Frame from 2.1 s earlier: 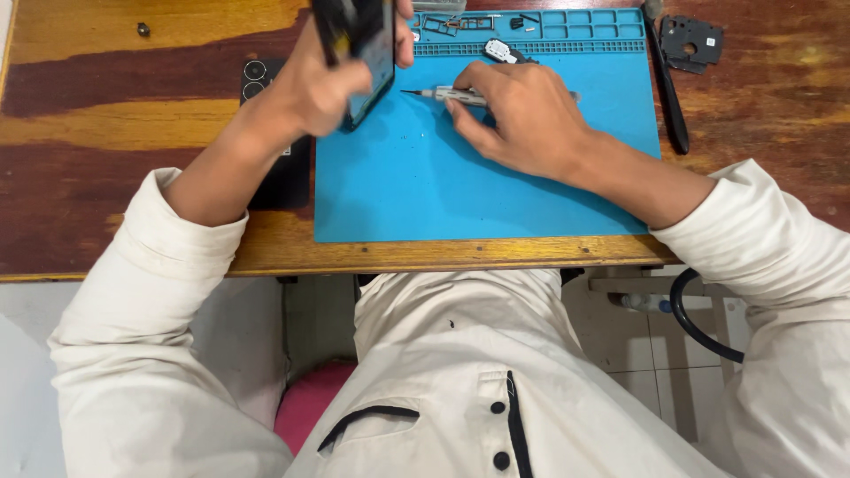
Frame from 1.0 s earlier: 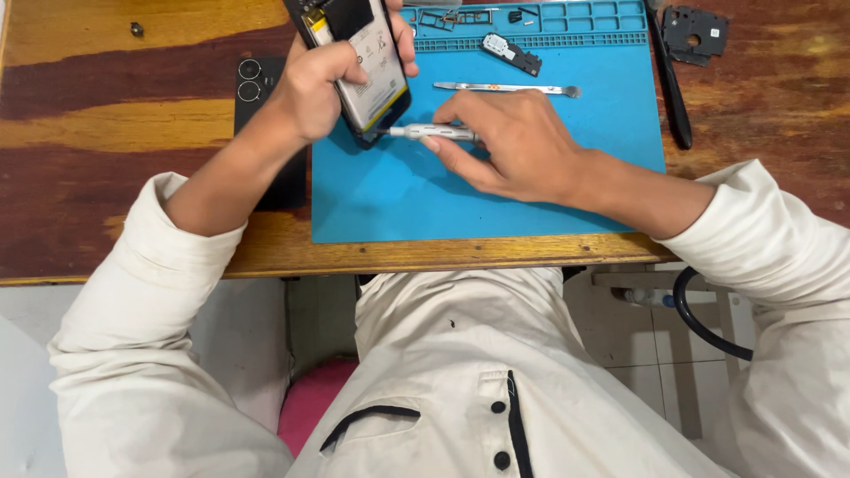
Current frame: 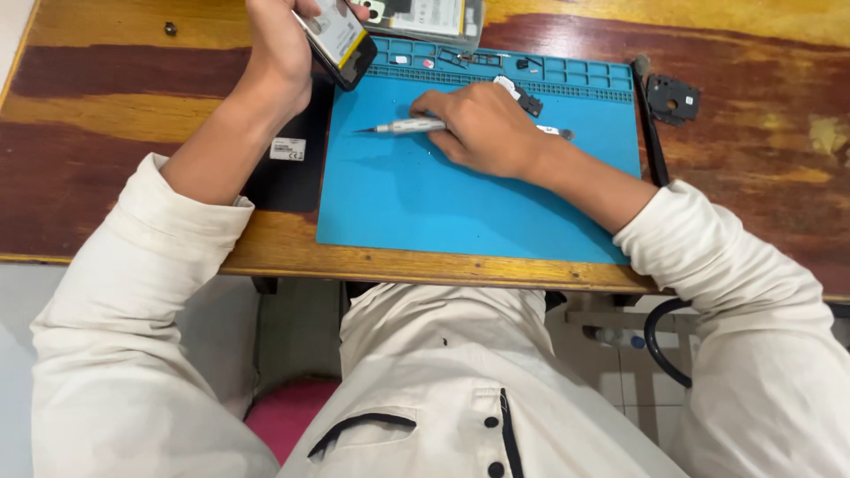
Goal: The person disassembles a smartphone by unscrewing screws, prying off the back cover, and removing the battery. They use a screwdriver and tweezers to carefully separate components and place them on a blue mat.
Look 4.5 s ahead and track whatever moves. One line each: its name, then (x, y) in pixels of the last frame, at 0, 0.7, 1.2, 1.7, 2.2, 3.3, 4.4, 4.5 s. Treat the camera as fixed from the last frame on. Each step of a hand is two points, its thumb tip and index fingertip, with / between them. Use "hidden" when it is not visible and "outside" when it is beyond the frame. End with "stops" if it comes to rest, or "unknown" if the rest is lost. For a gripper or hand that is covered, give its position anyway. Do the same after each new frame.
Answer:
black smartphone with exposed battery: (362, 56) (337, 29) (331, 24) (334, 24) (334, 26) (342, 25) (351, 37) (350, 36)
silver precision screwdriver: (409, 126) outside (512, 26) (445, 9) (430, 138) (434, 155) (426, 289) (429, 292)
small black speaker module: (521, 97) (521, 97) (512, 95) (463, 58) (431, 126) (431, 140) stops
right hand: (435, 132)/(417, 109) (505, 13)/outside (521, 104)/(531, 60) (445, 73)/(456, 38) (453, 134)/(456, 119) (444, 133)/(452, 124) (442, 299)/(429, 261) (446, 305)/(436, 265)

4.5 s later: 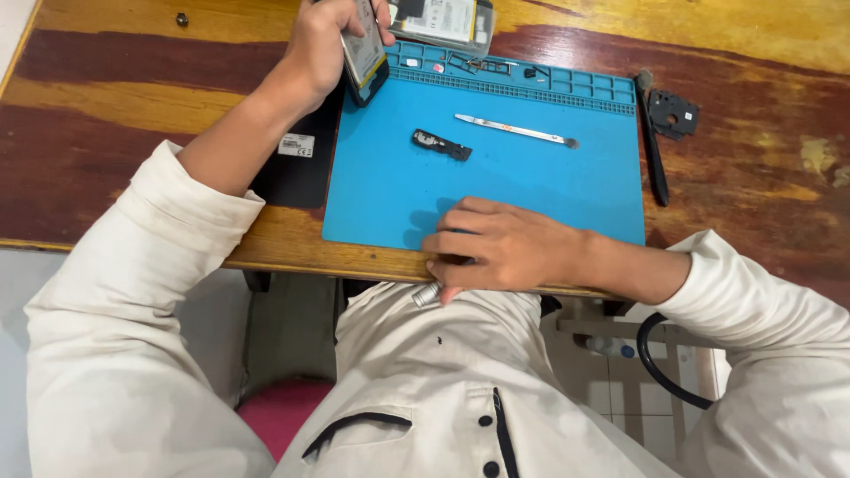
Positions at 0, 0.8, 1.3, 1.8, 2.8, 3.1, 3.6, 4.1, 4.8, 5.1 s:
black smartphone with exposed battery: (360, 37) (374, 53) (367, 74) (356, 76) (361, 108) stops
silver precision screwdriver: (429, 293) (481, 105) (481, 89) (463, 88) (446, 121) (439, 125) (430, 127) (431, 128) (442, 123) (443, 122)
left hand: (364, 15)/(383, 18) (353, 70)/(442, 52) (360, 88)/(432, 39) (382, 26)/(431, 28) (404, 46)/(445, 62) (398, 80)/(444, 69) (390, 95)/(441, 74) (377, 94)/(436, 74) (381, 94)/(441, 74) (385, 94)/(444, 70)
right hand: (445, 307)/(437, 267) (470, 115)/(471, 83) (469, 92)/(496, 79) (462, 96)/(462, 74) (435, 129)/(441, 116) (432, 136)/(443, 121) (433, 136)/(450, 133) (427, 144)/(455, 134) (432, 135)/(460, 84) (433, 131)/(460, 88)

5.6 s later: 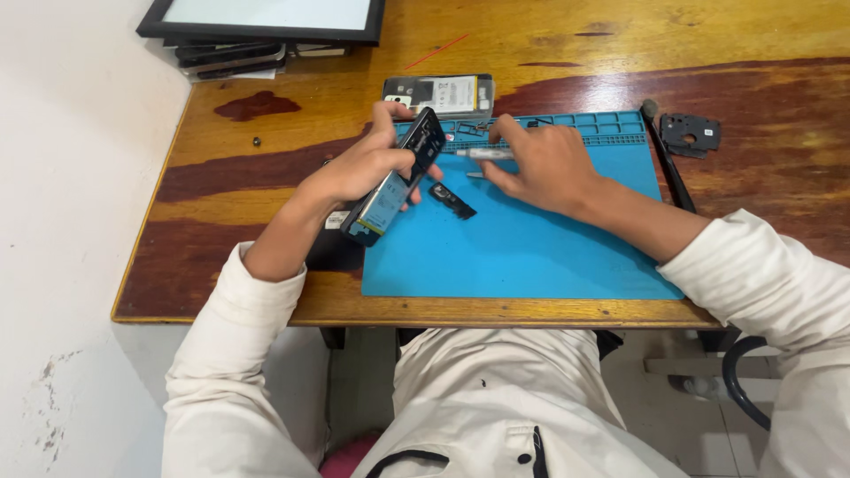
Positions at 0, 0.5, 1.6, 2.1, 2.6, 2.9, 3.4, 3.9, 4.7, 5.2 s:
black smartphone with exposed battery: (396, 179) (415, 176) (419, 153) (426, 154) (443, 161) (440, 143) (382, 89) (403, 143) (409, 154) (410, 161)
silver precision screwdriver: (483, 154) (488, 153) (487, 145) (480, 176) (482, 194) (487, 182) (496, 162) (484, 153) (484, 157) (487, 166)
left hand: (409, 164)/(411, 111) (429, 197)/(416, 143) (419, 181)/(442, 92) (427, 179)/(459, 109) (434, 191)/(478, 122) (444, 173)/(467, 103) (402, 82)/(400, 50) (413, 153)/(437, 128) (414, 165)/(452, 137) (419, 165)/(448, 178)
right hand: (472, 163)/(487, 132) (466, 161)/(488, 143) (469, 152)/(486, 133) (489, 178)/(465, 147) (493, 183)/(470, 161) (482, 177)/(475, 152) (483, 166)/(489, 136) (479, 159)/(482, 146) (480, 164)/(485, 155) (476, 175)/(487, 155)

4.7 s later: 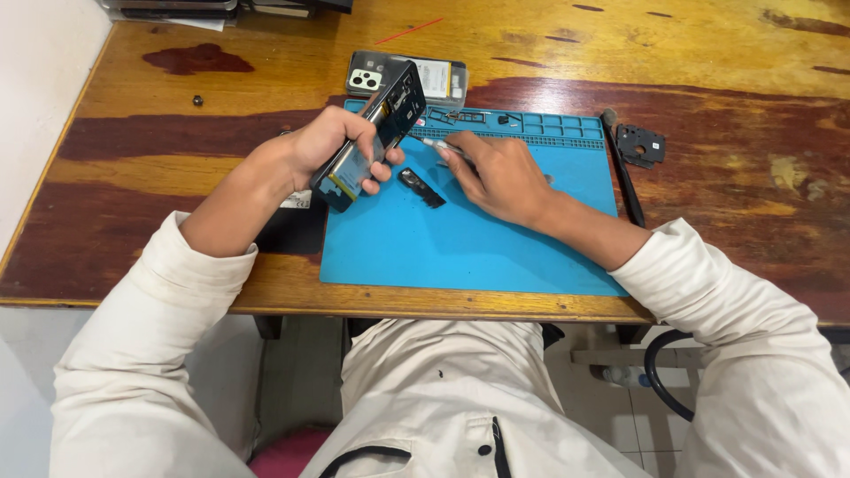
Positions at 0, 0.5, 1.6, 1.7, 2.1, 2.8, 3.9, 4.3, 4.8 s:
black smartphone with exposed battery: (372, 137) (372, 144) (359, 129) (357, 134) (352, 152) (332, 154) (333, 154) (315, 136) (318, 144)
silver precision screwdriver: (446, 149) (449, 157) (443, 157) (442, 158) (440, 158) (444, 147) (434, 151) (406, 134) (421, 149)
left hand: (378, 149)/(417, 124) (382, 149)/(410, 166) (374, 149)/(382, 84) (362, 155)/(359, 92) (352, 183)/(370, 126) (340, 152)/(385, 114) (352, 146)/(390, 111) (339, 132)/(365, 127) (341, 142)/(369, 139)
right hand: (442, 155)/(448, 146) (438, 166)/(449, 147) (438, 170)/(436, 150) (437, 171)/(435, 149) (435, 172)/(436, 151) (443, 156)/(442, 136) (429, 160)/(432, 147) (393, 134)/(417, 135) (407, 159)/(421, 120)

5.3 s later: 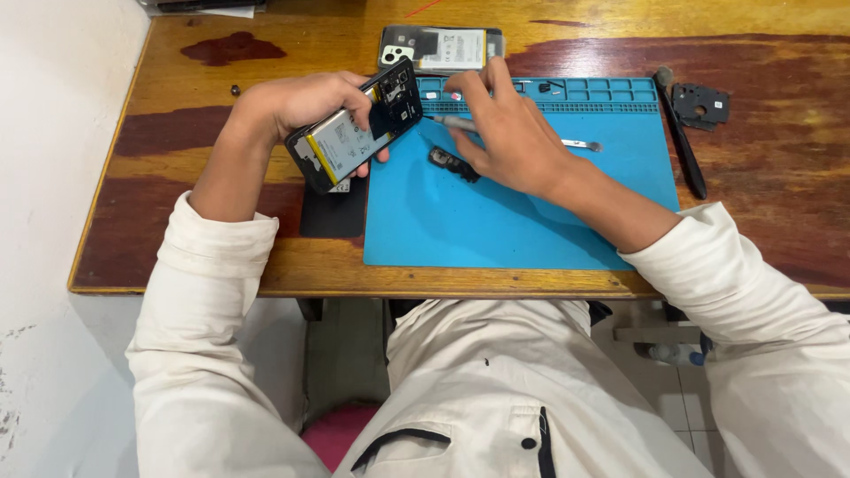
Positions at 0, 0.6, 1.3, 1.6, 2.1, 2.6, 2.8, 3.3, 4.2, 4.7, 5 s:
black smartphone with exposed battery: (356, 126) (361, 132) (366, 121) (384, 127) (383, 138) (353, 124) (344, 130) (336, 142) (333, 148) (334, 156) (333, 157)
silver precision screwdriver: (458, 123) (479, 108) (494, 68) (483, 98) (456, 119) (438, 118) (435, 134) (445, 109) (443, 111) (447, 113) (437, 115)
left hand: (376, 124)/(400, 120) (378, 135)/(405, 102) (371, 130)/(411, 89) (384, 134)/(427, 109) (383, 144)/(425, 123) (365, 123)/(399, 79) (364, 127)/(396, 101) (352, 134)/(382, 127) (354, 140)/(391, 131) (354, 147)/(385, 136) (354, 149)/(385, 135)
right hand: (451, 130)/(455, 89) (475, 119)/(479, 103) (470, 91)/(483, 85) (464, 106)/(461, 95) (453, 129)/(451, 101) (434, 132)/(436, 116) (437, 143)/(428, 130) (437, 124)/(448, 104) (440, 120)/(434, 97) (436, 111)/(452, 107) (431, 115)/(450, 115)

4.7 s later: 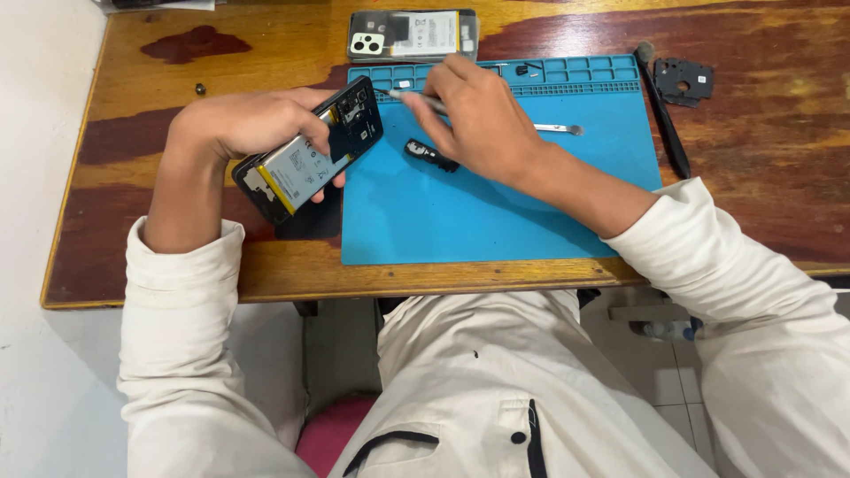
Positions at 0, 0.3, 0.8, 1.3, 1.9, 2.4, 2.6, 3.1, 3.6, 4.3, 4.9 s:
black smartphone with exposed battery: (311, 151) (310, 152) (318, 157) (315, 157) (316, 153) (316, 152) (316, 149) (313, 150) (318, 153) (332, 140) (367, 122)
silver precision screwdriver: (425, 101) (415, 103) (423, 109) (427, 113) (441, 114) (421, 98) (418, 99) (414, 100) (410, 105) (444, 57) (434, 41)
left hand: (331, 141)/(364, 127) (331, 144)/(364, 127) (332, 151)/(361, 144) (330, 149)/(358, 143) (327, 150)/(374, 100) (327, 145)/(371, 102) (327, 143)/(370, 105) (325, 143)/(367, 107) (332, 145)/(368, 93) (328, 161)/(348, 91) (357, 162)/(334, 98)
right hand: (413, 99)/(430, 94) (409, 103)/(429, 102) (409, 119)/(419, 63) (414, 119)/(428, 87) (433, 132)/(450, 105) (407, 105)/(418, 98) (405, 107)/(420, 102) (399, 107)/(418, 105) (399, 111)/(422, 101) (425, 64)/(443, 55) (390, 74)/(439, 56)

